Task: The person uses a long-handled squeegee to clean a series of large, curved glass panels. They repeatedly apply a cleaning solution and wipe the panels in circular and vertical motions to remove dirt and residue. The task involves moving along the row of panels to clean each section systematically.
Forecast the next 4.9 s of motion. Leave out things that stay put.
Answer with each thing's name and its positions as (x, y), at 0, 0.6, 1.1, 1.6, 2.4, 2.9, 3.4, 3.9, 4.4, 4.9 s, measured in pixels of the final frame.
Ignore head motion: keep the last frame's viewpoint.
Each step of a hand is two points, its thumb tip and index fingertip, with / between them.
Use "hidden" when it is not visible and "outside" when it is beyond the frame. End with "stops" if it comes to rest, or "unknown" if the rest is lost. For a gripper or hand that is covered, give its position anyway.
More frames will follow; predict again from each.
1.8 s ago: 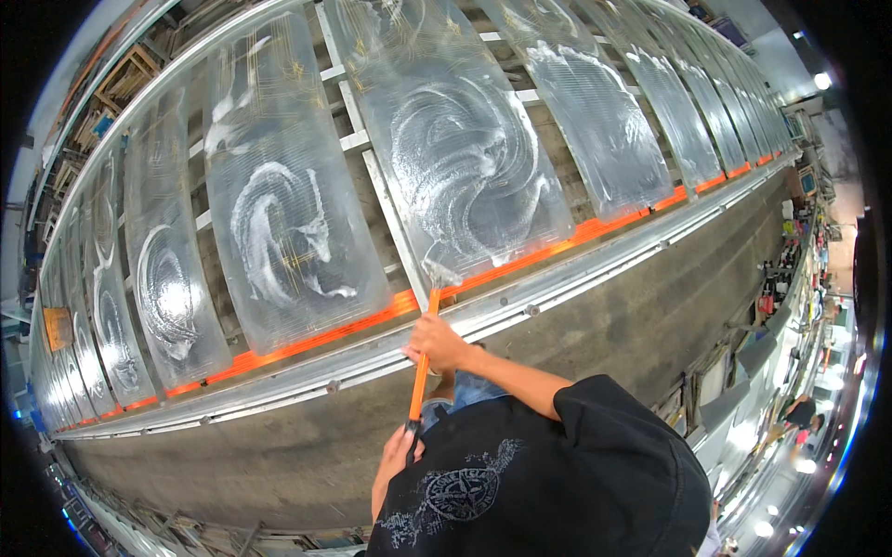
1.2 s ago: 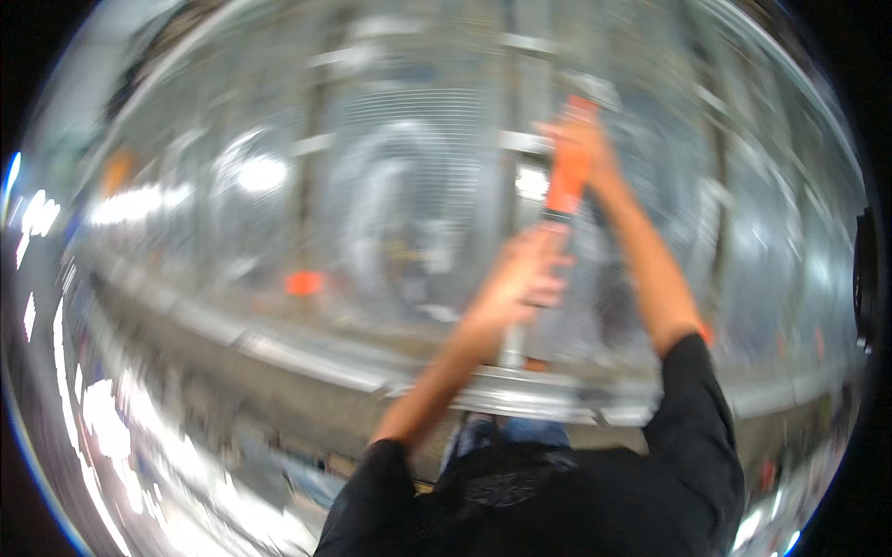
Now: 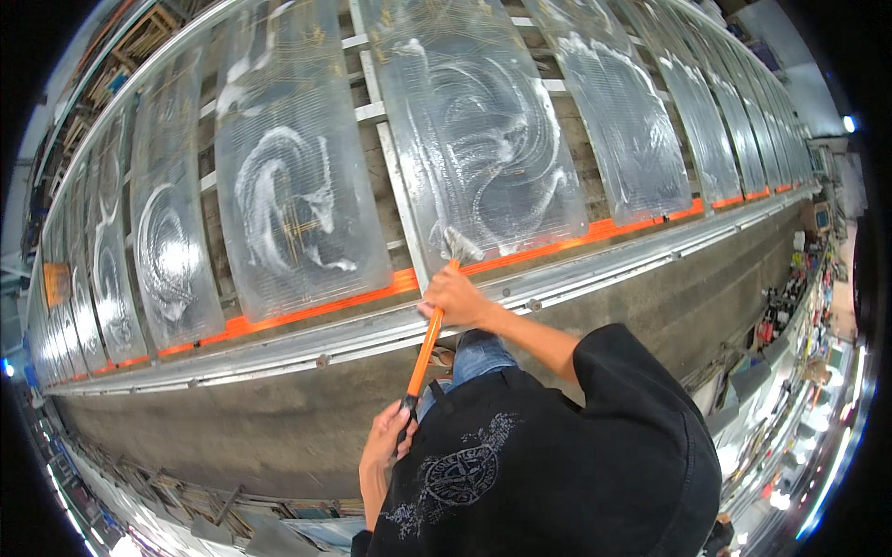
orange long-handled squeegee scraper: (428, 345) (387, 232) (411, 280) (412, 271) (434, 343) (398, 194) (436, 301) (440, 239) (437, 187) (436, 296)
left hand: (408, 410)/(420, 403) (372, 296)/(388, 297) (392, 335)/(410, 333) (394, 332)/(410, 333) (411, 398)/(424, 395) (383, 239)/(403, 246) (415, 360)/(432, 359) (419, 294)/(436, 301) (424, 231)/(443, 240) (421, 364)/(436, 364)
right hand: (424, 311)/(438, 307) (366, 200)/(388, 205) (397, 239)/(415, 244) (395, 235)/(415, 240) (425, 307)/(436, 310) (380, 157)/(399, 162) (423, 264)/(438, 269) (425, 200)/(442, 210) (419, 149)/(435, 157) (423, 272)/(427, 271)

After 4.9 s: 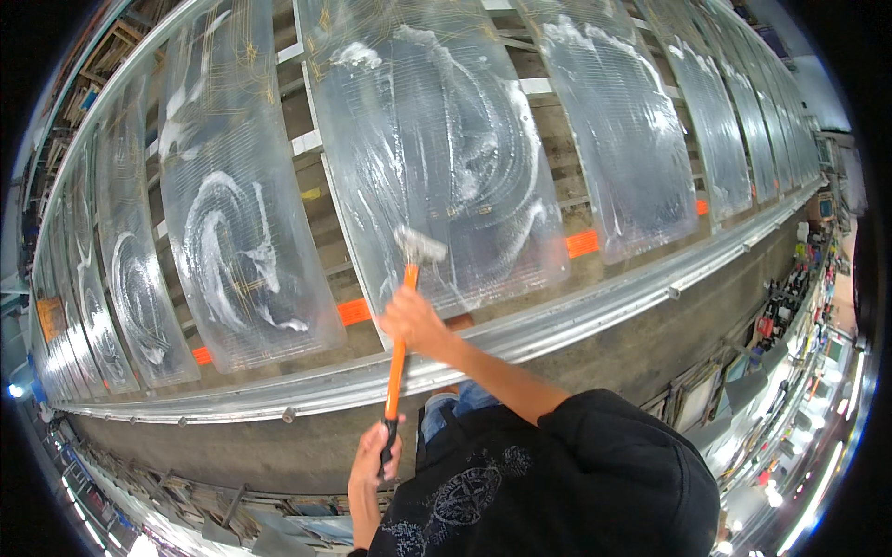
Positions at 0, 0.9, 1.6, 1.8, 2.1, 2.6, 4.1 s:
orange long-handled squeegee scraper: (399, 352) (412, 385) (402, 185) (406, 318) (410, 378) (395, 147) (328, 252)
left hand: (383, 426)/(402, 418) (386, 452)/(401, 444) (378, 237)/(405, 243) (375, 390)/(396, 385) (382, 445)/(398, 438) (369, 191)/(400, 198) (241, 300)/(239, 311)
right hand: (385, 326)/(389, 325) (404, 364)/(406, 362) (391, 134)/(408, 141) (397, 275)/(411, 283) (403, 352)/(405, 351) (384, 100)/(404, 106) (345, 258)/(351, 218)

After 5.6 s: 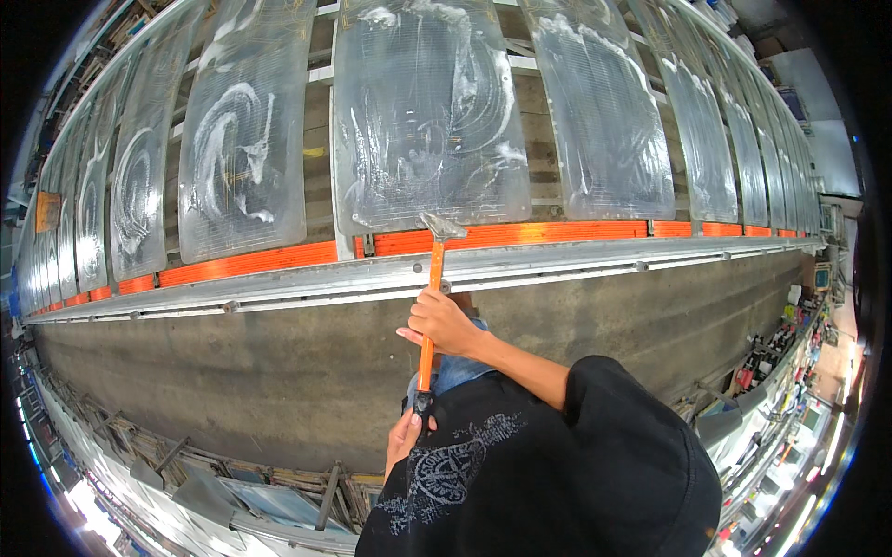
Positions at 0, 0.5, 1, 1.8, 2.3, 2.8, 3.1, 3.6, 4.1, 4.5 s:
orange long-handled squeegee scraper: (428, 338) (429, 322) (426, 313) (438, 223) (444, 202) (433, 161) (453, 316) (455, 150) (464, 239) (492, 222)
left hand: (414, 414)/(430, 407) (417, 393)/(433, 383) (416, 384)/(431, 372) (426, 281)/(443, 281) (431, 266)/(448, 263) (417, 213)/(435, 217) (436, 387)/(449, 378) (448, 203)/(465, 206) (453, 305)/(467, 301) (475, 289)/(487, 286)
right hand: (403, 335)/(425, 332) (400, 300)/(422, 302) (397, 296)/(421, 300) (412, 202)/(430, 205) (414, 181)/(440, 190) (408, 140)/(427, 148) (432, 295)/(449, 303) (427, 128)/(446, 139) (442, 215)/(461, 223) (468, 194)/(487, 206)

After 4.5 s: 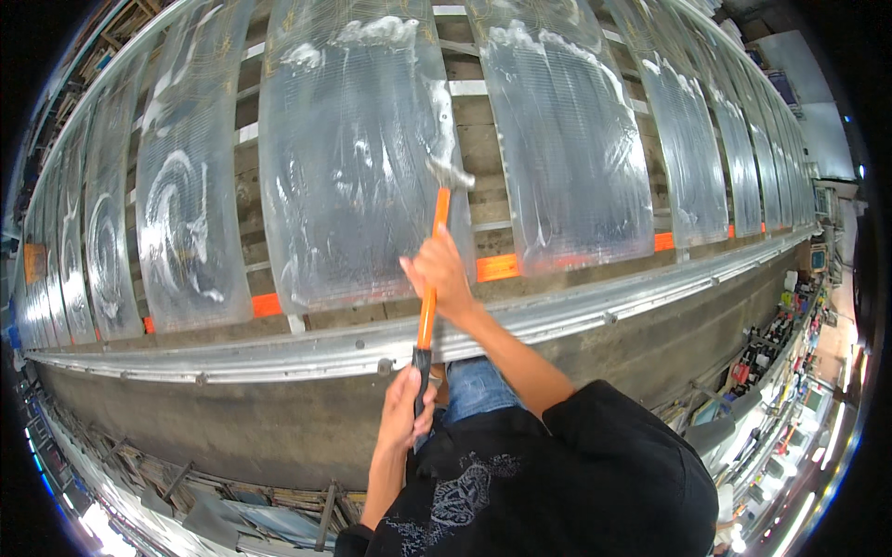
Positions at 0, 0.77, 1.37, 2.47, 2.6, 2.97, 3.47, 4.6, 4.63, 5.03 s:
orange long-handled squeegee scraper: (429, 295) (387, 370) (333, 372) (262, 324) (299, 359) (352, 389) (351, 334) (354, 339) (354, 341) (308, 371)
left hand: (412, 372)/(428, 362) (383, 443)/(399, 427) (296, 438)/(306, 427) (187, 357)/(193, 379) (243, 407)/(259, 436) (331, 452)/(360, 473) (332, 398)/(360, 417) (344, 414)/(374, 423) (345, 415)/(374, 423) (277, 441)/(289, 436)
right hand: (403, 264)/(424, 277) (361, 360)/(380, 358) (328, 380)/(325, 368) (285, 307)/(293, 300) (317, 330)/(325, 324) (343, 404)/(340, 395) (328, 350)/(343, 350) (329, 357)/(345, 357) (332, 359)/(346, 359) (301, 381)/(304, 368)

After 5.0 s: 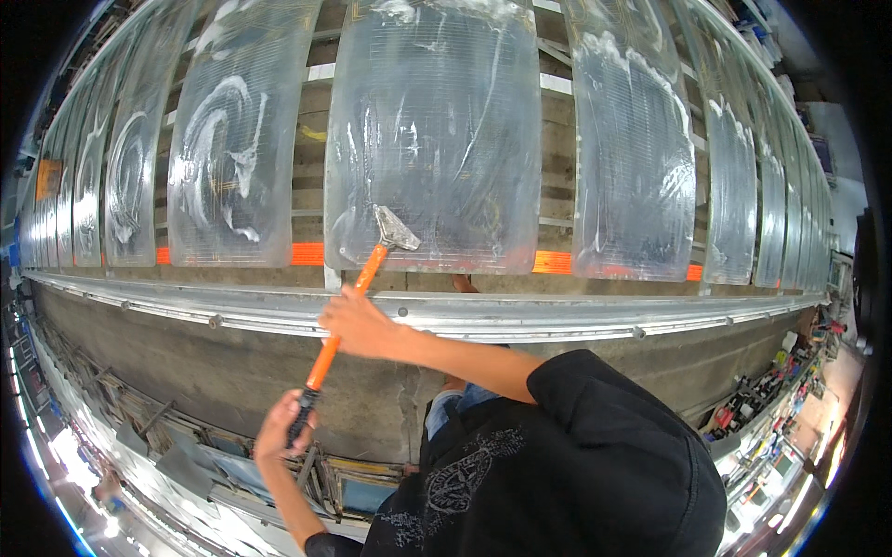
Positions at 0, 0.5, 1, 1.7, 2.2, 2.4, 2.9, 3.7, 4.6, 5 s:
orange long-handled squeegee scraper: (339, 331) (280, 224) (295, 294) (237, 299) (315, 259) (361, 237) (292, 335) (373, 261) (316, 269) (314, 290)
left hand: (293, 401)/(305, 396) (165, 202)/(172, 224) (237, 345)/(248, 366) (281, 400)/(303, 399) (275, 353)/(295, 373) (271, 299)/(280, 331) (234, 384)/(237, 403) (297, 305)/(299, 325) (255, 312)/(263, 328) (261, 340)/(279, 370)
right hand: (329, 340)/(335, 328) (339, 220)/(348, 211) (470, 234)/(494, 186) (427, 155)/(445, 111) (435, 269)/(431, 223) (449, 220)/(460, 173) (292, 324)/(296, 323) (372, 223)/(379, 233) (326, 232)/(330, 243) (321, 257)/(330, 264)

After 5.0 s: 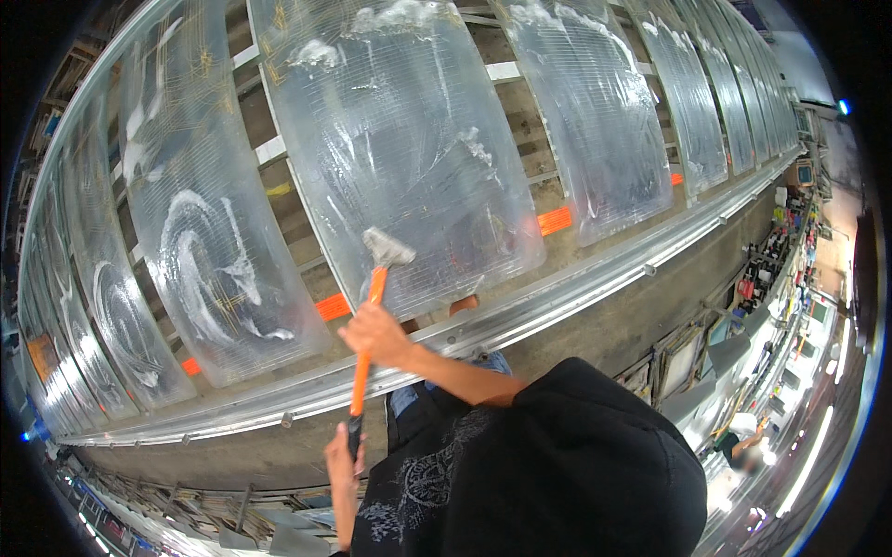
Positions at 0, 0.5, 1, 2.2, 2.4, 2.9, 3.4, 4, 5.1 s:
orange long-handled squeegee scraper: (364, 355) (343, 338) (311, 322) (395, 358) (358, 383) (271, 466) (211, 453) (172, 365) (244, 443)
left hand: (340, 418)/(366, 434) (317, 401)/(342, 415) (279, 386)/(299, 400) (410, 438)/(417, 441) (394, 450)/(401, 453) (323, 500)/(333, 504) (261, 494)/(271, 499) (206, 438)/(214, 445) (264, 491)/(268, 498)
right hand: (356, 324)/(367, 327) (334, 305)/(349, 315) (313, 297)/(320, 300) (376, 352)/(379, 343) (344, 371)/(346, 362) (283, 419)/(253, 405) (255, 363)/(245, 331) (218, 225)/(223, 186) (241, 436)/(222, 430)

